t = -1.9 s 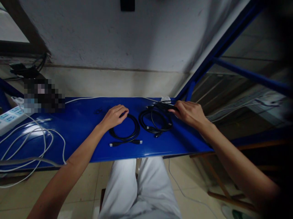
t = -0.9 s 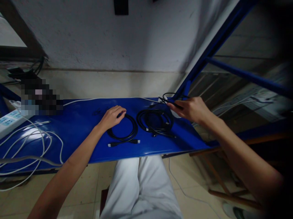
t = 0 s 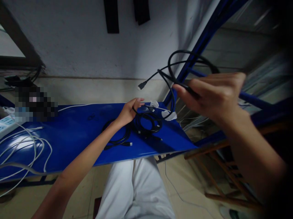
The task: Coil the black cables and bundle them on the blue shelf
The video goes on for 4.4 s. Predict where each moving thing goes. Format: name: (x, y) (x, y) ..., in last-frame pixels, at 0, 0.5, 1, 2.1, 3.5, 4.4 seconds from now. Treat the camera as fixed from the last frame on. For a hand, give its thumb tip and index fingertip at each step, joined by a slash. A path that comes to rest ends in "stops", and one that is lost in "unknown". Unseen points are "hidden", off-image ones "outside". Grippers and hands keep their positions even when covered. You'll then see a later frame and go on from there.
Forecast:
black HDMI cable: (181, 76) (113, 103) (116, 108) (117, 114) (115, 120) (115, 120)
left hand: (141, 99)/(145, 101) (103, 90)/(105, 85) (110, 98)/(109, 93) (112, 103)/(120, 106) (108, 107)/(110, 113) (110, 109)/(108, 112)
right hand: (173, 90)/(200, 98) (112, 125)/(119, 112) (118, 121)/(122, 120) (115, 128)/(119, 121) (115, 138)/(122, 130) (114, 133)/(119, 131)

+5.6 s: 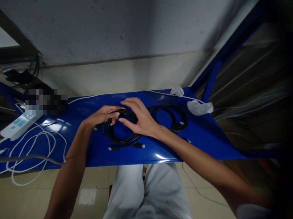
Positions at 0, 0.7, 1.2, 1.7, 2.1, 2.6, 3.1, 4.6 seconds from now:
black HDMI cable: (122, 124) (123, 124) (122, 126) (113, 130) (107, 124) (89, 116) (105, 112) (127, 125)
left hand: (121, 114)/(126, 110) (119, 112)/(124, 106) (116, 110)/(113, 116) (104, 115)/(112, 118) (95, 106)/(99, 111) (85, 96)/(86, 102) (96, 94)/(98, 99) (81, 104)/(73, 103)
right hand: (121, 124)/(120, 106) (123, 109)/(127, 113) (130, 100)/(132, 106) (131, 114)/(127, 112) (130, 118)/(127, 114) (122, 107)/(123, 105) (114, 109)/(113, 109) (128, 102)/(130, 105)

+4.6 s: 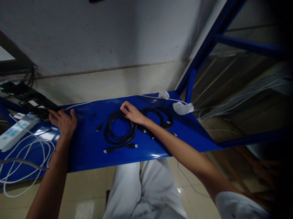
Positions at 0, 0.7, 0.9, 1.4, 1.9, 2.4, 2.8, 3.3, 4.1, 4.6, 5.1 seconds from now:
left hand: (76, 110)/(68, 110) (118, 108)/(119, 103) (121, 109)/(123, 108) (118, 110)/(119, 111) (121, 112)/(120, 115) (122, 118)/(120, 116) (122, 116)/(117, 115) (122, 115)/(118, 111) (122, 115)/(119, 109) stops

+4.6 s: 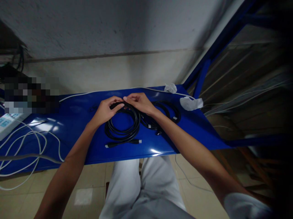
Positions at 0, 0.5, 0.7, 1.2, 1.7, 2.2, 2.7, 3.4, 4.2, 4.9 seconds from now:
right hand: (123, 99)/(124, 104) (121, 104)/(123, 103) (121, 104)/(123, 103) (122, 104)/(123, 103) stops

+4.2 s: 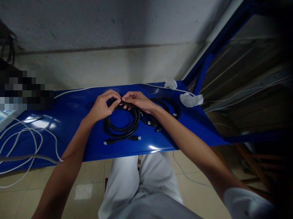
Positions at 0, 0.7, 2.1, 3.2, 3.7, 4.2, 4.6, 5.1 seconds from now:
black HDMI cable: (122, 117) (122, 118) (123, 118) (123, 118) (123, 118) (123, 118) (121, 121) (118, 125)
left hand: (121, 101)/(121, 102) (123, 104)/(123, 104) (121, 103)/(127, 106) (122, 100)/(122, 102) (125, 102)/(125, 100) (125, 101)/(124, 101) (123, 108)/(123, 107) (116, 103)/(119, 102)
right hand: (121, 100)/(123, 101) (123, 101)/(124, 100) (121, 101)/(124, 102) (121, 101)/(123, 101) (121, 101)/(123, 102) (121, 102)/(123, 103) (121, 106)/(120, 108) (132, 98)/(132, 97)

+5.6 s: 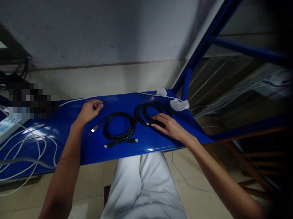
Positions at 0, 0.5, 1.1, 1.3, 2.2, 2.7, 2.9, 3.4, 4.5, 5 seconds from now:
black HDMI cable: (153, 116) (154, 113) (169, 88) (166, 74) (194, 41) (121, 121) (113, 125) (116, 120) (120, 128) (117, 121)
left hand: (102, 105)/(102, 103) (97, 113)/(96, 110) (100, 112)/(99, 112) (101, 110)/(99, 110) (157, 110)/(153, 118) (126, 131)/(124, 133) (118, 136)/(119, 138) (106, 129)/(103, 129) (113, 127)/(114, 128) (123, 137)/(117, 138)
right hand: (153, 125)/(149, 120) (156, 116)/(156, 115) (172, 88)/(175, 85) (173, 77)/(175, 73) (217, 62)/(229, 55) (122, 132)/(123, 119) (118, 142)/(119, 125) (118, 129)/(121, 120) (118, 139)/(121, 130) (117, 118)/(114, 108)

